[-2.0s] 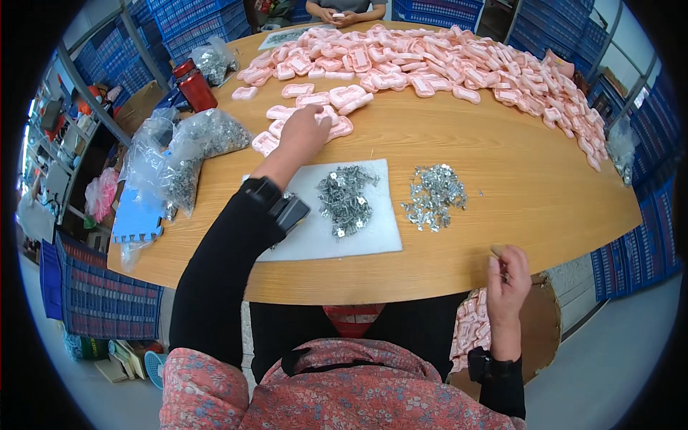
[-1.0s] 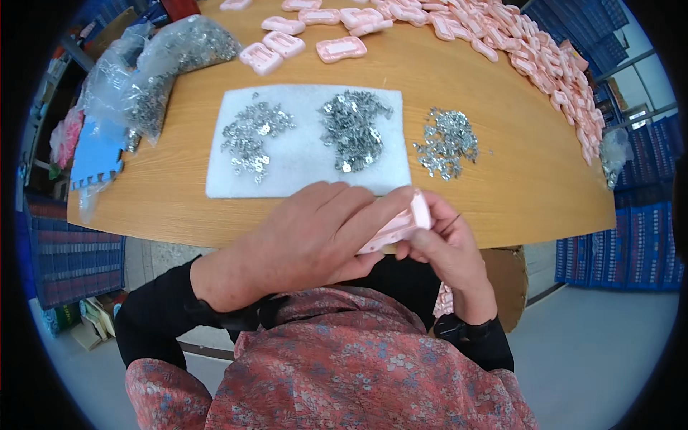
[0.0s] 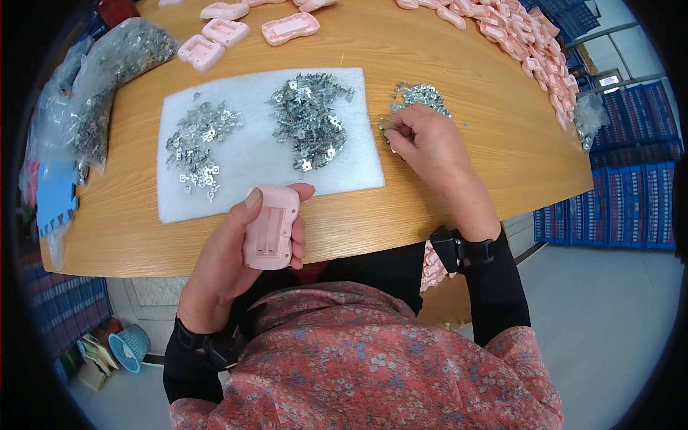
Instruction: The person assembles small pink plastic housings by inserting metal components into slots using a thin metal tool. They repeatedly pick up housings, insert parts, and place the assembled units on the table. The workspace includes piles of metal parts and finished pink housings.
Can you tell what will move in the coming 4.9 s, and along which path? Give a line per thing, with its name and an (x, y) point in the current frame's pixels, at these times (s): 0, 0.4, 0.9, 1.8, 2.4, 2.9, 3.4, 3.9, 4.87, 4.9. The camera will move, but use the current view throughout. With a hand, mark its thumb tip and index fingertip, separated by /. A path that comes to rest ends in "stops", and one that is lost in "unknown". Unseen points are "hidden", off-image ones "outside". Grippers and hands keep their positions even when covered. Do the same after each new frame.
pink plastic housing: (271, 227) (272, 225) (284, 195) (288, 210) (290, 211) (292, 213) (298, 214) (298, 214) (293, 220) (294, 220)
thin metal screwdriver: (394, 195) (370, 190) (337, 184) (360, 163) (358, 162) (349, 191) (323, 189) (322, 207) (431, 146) (435, 144)
small metal contact plate: hidden (385, 131) (323, 194) (323, 184) (319, 185) (299, 185) (296, 190) (300, 192) (351, 166) (367, 155)
left hand: (250, 183)/(307, 192) (280, 202)/(303, 189) (316, 201)/(316, 158) (261, 167)/(316, 169) (262, 168)/(313, 168) (267, 170)/(315, 172) (273, 170)/(320, 174) (275, 169)/(320, 174) (271, 172)/(315, 180) (271, 173)/(315, 180)
right hand: (391, 135)/(399, 128) (396, 135)/(400, 125) (337, 195)/(337, 179) (334, 183)/(339, 194) (330, 180)/(337, 195) (317, 192)/(324, 189) (320, 196)/(326, 188) (323, 204)/(324, 197) (364, 173)/(363, 174) (378, 162)/(375, 167)

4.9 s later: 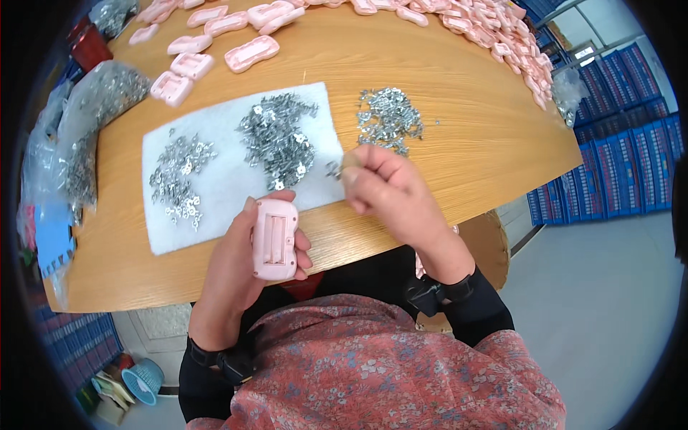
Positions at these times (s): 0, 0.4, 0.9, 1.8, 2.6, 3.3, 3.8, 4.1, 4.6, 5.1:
pink plastic housing: (275, 240) (270, 241) (270, 241) (275, 246) (279, 247) (279, 247) (279, 242) (313, 207) (307, 196) (309, 200)
thin metal screwdriver: (400, 148) (436, 123) (449, 84) outside hidden hidden hidden hidden hidden hidden
small metal contact plate: (333, 169) (404, 124) (423, 78) outside outside outside (255, 1) (241, 32) hidden hidden
left hand: (248, 197)/(291, 199) (242, 200)/(286, 200) (241, 201)/(284, 201) (250, 208)/(294, 211) (256, 209)/(301, 214) (257, 210)/(301, 214) (262, 203)/(302, 207) (289, 169)/(330, 194) (284, 165)/(320, 185) (278, 166)/(321, 186)
right hand: (345, 174)/(343, 179) (416, 128)/(413, 144) (433, 83)/(435, 98) outside outside outside outside/(281, 6) (255, 21)/(260, 37) (75, 338)/(75, 314) (424, 65)/(403, 57)

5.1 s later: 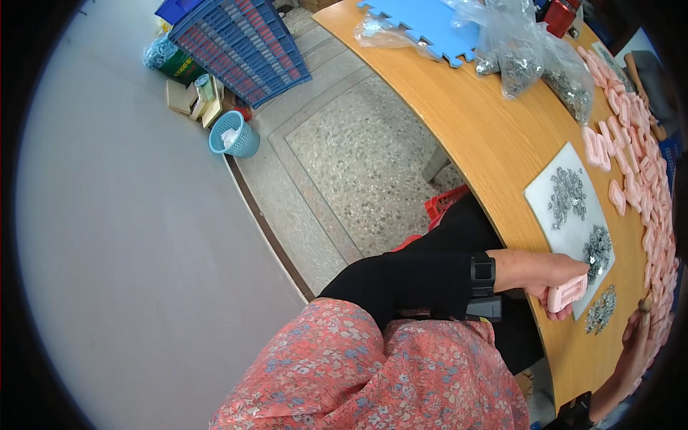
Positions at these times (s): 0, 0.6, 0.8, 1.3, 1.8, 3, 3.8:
pink plastic housing: (566, 292) (555, 285) (550, 284) (550, 279) (550, 275) (550, 273) (568, 298)
thin metal screwdriver: hidden (609, 360) (593, 355) (590, 338) (586, 340) hidden hidden
left hand: (584, 265)/(576, 296) (574, 255)/(572, 285) (570, 252)/(566, 282) (569, 244)/(566, 274) (567, 242)/(567, 271) (567, 240)/(570, 269) (584, 296)/(574, 291)
right hand: (645, 316)/(644, 303) (602, 352)/(602, 350) (586, 350)/(587, 351) (586, 337)/(589, 337) (583, 339)/(588, 337) (577, 344)/(582, 341) (574, 346)/(578, 346)

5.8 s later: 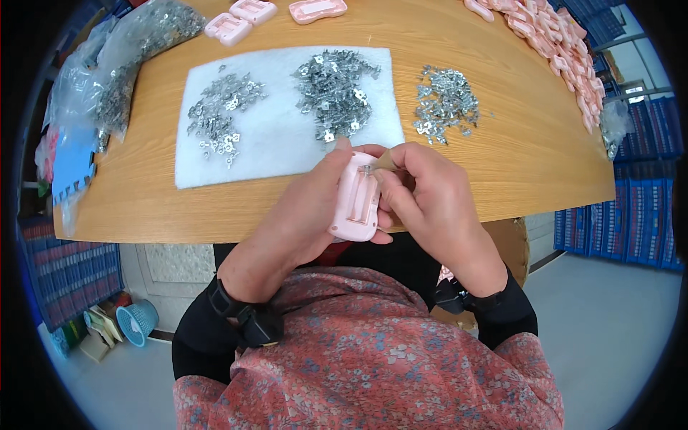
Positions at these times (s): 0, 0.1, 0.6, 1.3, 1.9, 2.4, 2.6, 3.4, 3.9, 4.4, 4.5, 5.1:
pink plastic housing: (357, 198) (359, 198) (362, 204) (355, 200) (310, 181) (345, 184) (346, 185) (348, 186) (349, 186) (348, 187) (348, 187) (349, 178)
thin metal screwdriver: hidden (376, 183) (416, 167) (421, 164) (387, 181) (378, 176) (367, 181) (361, 177) (360, 176) (360, 178) (360, 178) (405, 145)
small metal contact plate: (367, 169) (363, 173) (369, 183) (350, 176) (348, 168) (346, 162) (344, 163) (346, 167) (345, 166) (345, 167) (344, 166) (343, 155)
left hand: (343, 139)/(388, 156) (344, 141)/(388, 156) (348, 156)/(376, 160) (346, 168)/(364, 153) (306, 160)/(347, 150) (337, 169)/(336, 143) (339, 172)/(335, 145) (343, 176)/(339, 150) (346, 177)/(341, 150) (345, 177)/(340, 151) (345, 177)/(337, 152) (340, 161)/(341, 137)
right hand: (380, 181)/(388, 172) (381, 185)/(387, 172) (380, 176)/(377, 171) (397, 167)/(388, 161) (368, 184)/(357, 161) (383, 184)/(380, 171) (381, 190)/(376, 178) (380, 193)/(376, 179) (383, 192)/(375, 177) (380, 190)/(377, 179) (384, 191)/(380, 182) (383, 174)/(390, 161)

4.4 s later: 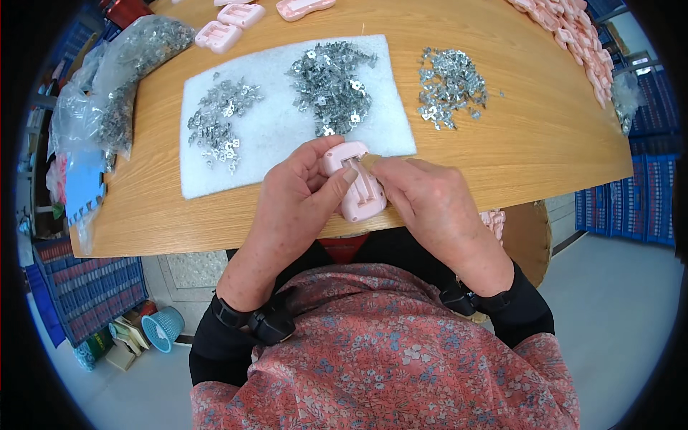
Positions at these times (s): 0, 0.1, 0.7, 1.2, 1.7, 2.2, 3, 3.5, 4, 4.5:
pink plastic housing: (355, 182) (355, 181) (354, 173) (339, 186) (337, 176) (385, 215) (288, 201) (313, 152) (313, 157) (288, 141)
thin metal screwdriver: (365, 172) (365, 172) (410, 133) (407, 139) (362, 213) (447, 209) (390, 34) (384, 127) (388, 113) (436, 110)
small metal spring contact: hidden hidden hidden hidden hidden hidden (375, 54) (359, 153) (360, 150) (372, 171)
left hand: (350, 172)/(343, 145) (350, 172)/(342, 147) (342, 156)/(343, 131) (350, 162)/(367, 143) (344, 147)/(361, 127) (358, 183)/(373, 152) (299, 185)/(326, 157) (344, 147)/(341, 104) (340, 144)/(339, 106) (286, 118)/(301, 87)
right hand: (387, 183)/(383, 172) (391, 183)/(386, 174) (388, 166)/(395, 151) (402, 163)/(389, 160) (359, 218)/(364, 193) (408, 228)/(414, 214) (384, 55)/(389, 51) (366, 155)/(375, 140) (365, 149)/(373, 153) (406, 133)/(406, 127)

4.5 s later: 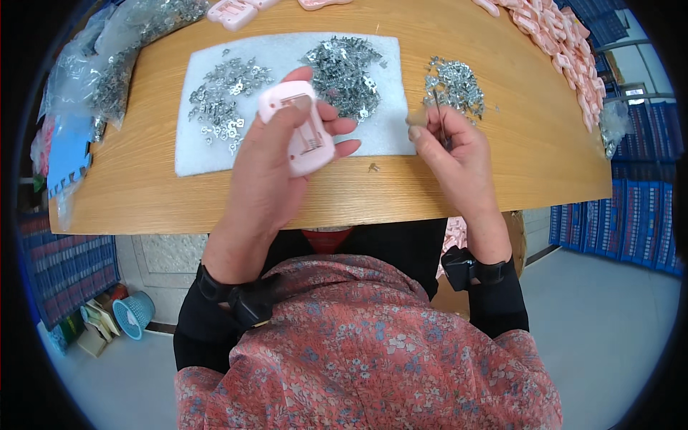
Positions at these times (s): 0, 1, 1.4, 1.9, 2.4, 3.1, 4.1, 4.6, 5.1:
pink plastic housing: (297, 127) (327, 181) (336, 191) (341, 191) (349, 202) (313, 179) (317, 185) (309, 191) (273, 233)
thin metal screwdriver: (441, 116) (365, 146) (348, 145) (382, 138) (385, 140) (396, 145) (387, 141) (376, 143) (347, 125)
small metal spring contact: (373, 167) (351, 158) (342, 164) (351, 170) hidden hidden (350, 167) (341, 173) hidden
left hand: (302, 103)/(315, 76) (313, 137)/(352, 136) (326, 145)/(368, 171) (326, 143)/(362, 137) (347, 177)/(359, 156) (311, 152)/(359, 155) (320, 158)/(357, 161) (306, 156)/(352, 170) (263, 200)/(299, 174)
right hand: (410, 134)/(410, 129) (370, 162)/(377, 158) (354, 159)/(360, 153) (366, 165)/(367, 154) (360, 169)/(366, 163) (365, 160)/(372, 146) (355, 173)/(356, 163) (350, 177)/(352, 171) (315, 136)/(317, 119)

